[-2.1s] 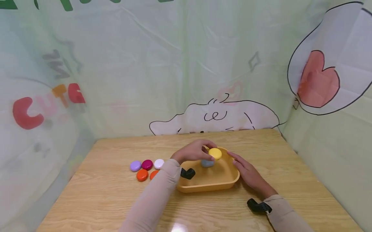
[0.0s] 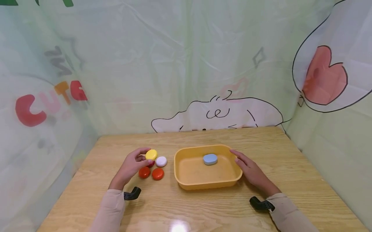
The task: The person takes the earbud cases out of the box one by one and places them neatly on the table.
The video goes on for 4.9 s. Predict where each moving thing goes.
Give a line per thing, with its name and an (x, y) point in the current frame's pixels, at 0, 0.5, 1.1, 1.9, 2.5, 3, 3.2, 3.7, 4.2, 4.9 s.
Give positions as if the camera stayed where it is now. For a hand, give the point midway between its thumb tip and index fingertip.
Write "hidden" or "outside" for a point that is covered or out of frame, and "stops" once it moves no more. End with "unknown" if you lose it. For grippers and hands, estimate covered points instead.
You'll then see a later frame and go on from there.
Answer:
round yellow earbud case: (151, 155) (144, 158) (130, 169) (132, 174) stops
left hand: (162, 154) (154, 158) (140, 168) (141, 173) (141, 171) (138, 164) (137, 163) (149, 160) (161, 158) (178, 158)

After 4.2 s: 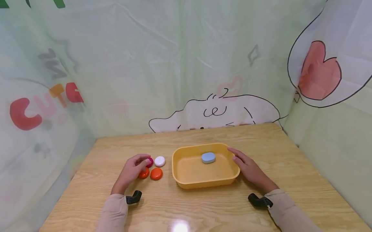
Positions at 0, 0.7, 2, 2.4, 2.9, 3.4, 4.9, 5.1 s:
left hand: (159, 158) (176, 157) (207, 147) (211, 148) (216, 156) (221, 158) (216, 160) (214, 160)

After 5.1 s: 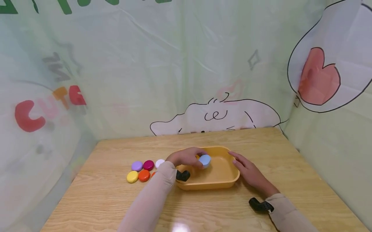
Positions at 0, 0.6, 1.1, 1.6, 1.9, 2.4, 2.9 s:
light blue earbud case: (204, 161) (197, 158) (185, 156) (169, 162) (155, 170) (142, 183) (140, 185)
left hand: (215, 163) (207, 159) (196, 157) (181, 161) (167, 167) (155, 180) (152, 183)

